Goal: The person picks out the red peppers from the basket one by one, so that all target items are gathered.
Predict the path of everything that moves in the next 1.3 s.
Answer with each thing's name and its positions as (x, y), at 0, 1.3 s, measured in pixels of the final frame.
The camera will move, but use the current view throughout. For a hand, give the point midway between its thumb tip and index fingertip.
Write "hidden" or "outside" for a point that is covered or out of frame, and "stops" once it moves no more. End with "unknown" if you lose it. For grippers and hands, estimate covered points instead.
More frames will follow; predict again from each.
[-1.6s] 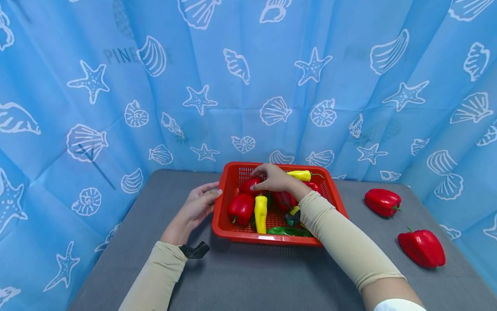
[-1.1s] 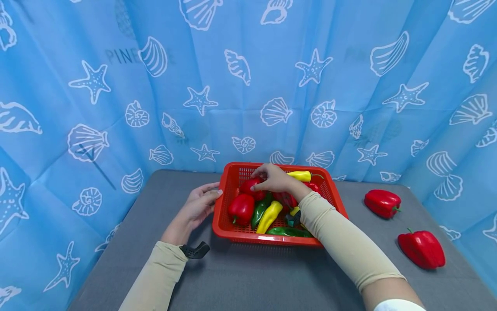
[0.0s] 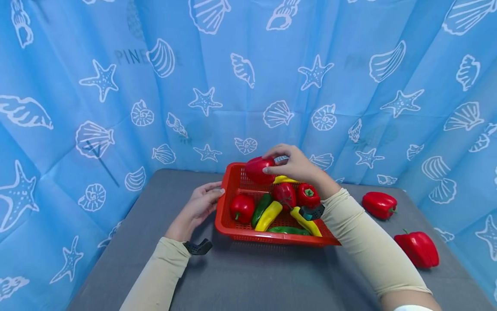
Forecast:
red bell pepper: (259, 170) (367, 196)
right hand: (268, 165) (385, 192)

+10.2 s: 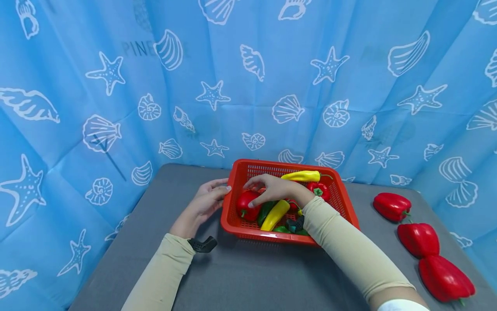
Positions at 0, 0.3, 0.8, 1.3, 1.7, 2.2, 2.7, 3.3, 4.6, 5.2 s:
red bell pepper: (248, 206) (248, 205) (248, 205) (249, 205) (248, 203) (255, 190) (289, 178) (347, 163) (361, 191) (360, 194)
right hand: (252, 197) (253, 199) (252, 201) (252, 200) (253, 196) (262, 186) (297, 173) (361, 157) (369, 187) (364, 190)

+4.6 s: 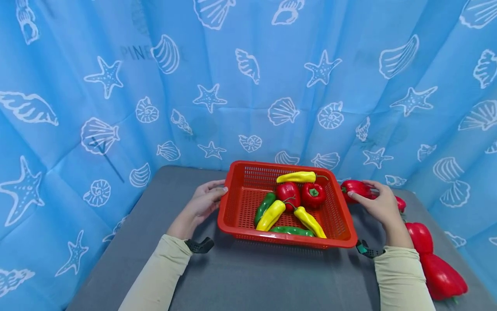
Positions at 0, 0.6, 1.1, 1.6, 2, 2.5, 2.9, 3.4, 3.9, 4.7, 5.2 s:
right hand: (363, 187) (359, 191) (358, 193) (358, 193) (360, 192) (358, 185) (348, 188) (344, 190) stops

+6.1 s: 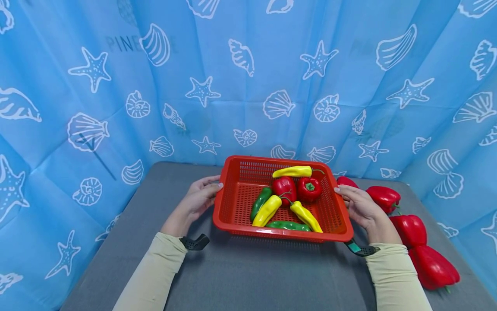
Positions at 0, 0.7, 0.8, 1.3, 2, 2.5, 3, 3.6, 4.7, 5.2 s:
left hand: (227, 180) (227, 181) (227, 181) (226, 181) (221, 170) (236, 157) (262, 156) (280, 158) (284, 177) (284, 182)

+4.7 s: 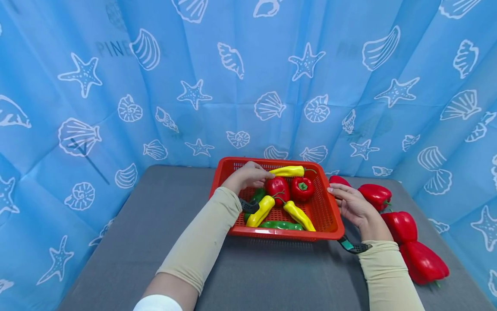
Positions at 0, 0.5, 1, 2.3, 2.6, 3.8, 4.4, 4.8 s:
red bell pepper: (278, 189) (278, 189) (278, 190) (276, 189) (275, 187) (259, 176) (230, 162) (210, 166)
left hand: (276, 177) (276, 182) (279, 184) (277, 183) (275, 180) (257, 170) (227, 161) (205, 164)

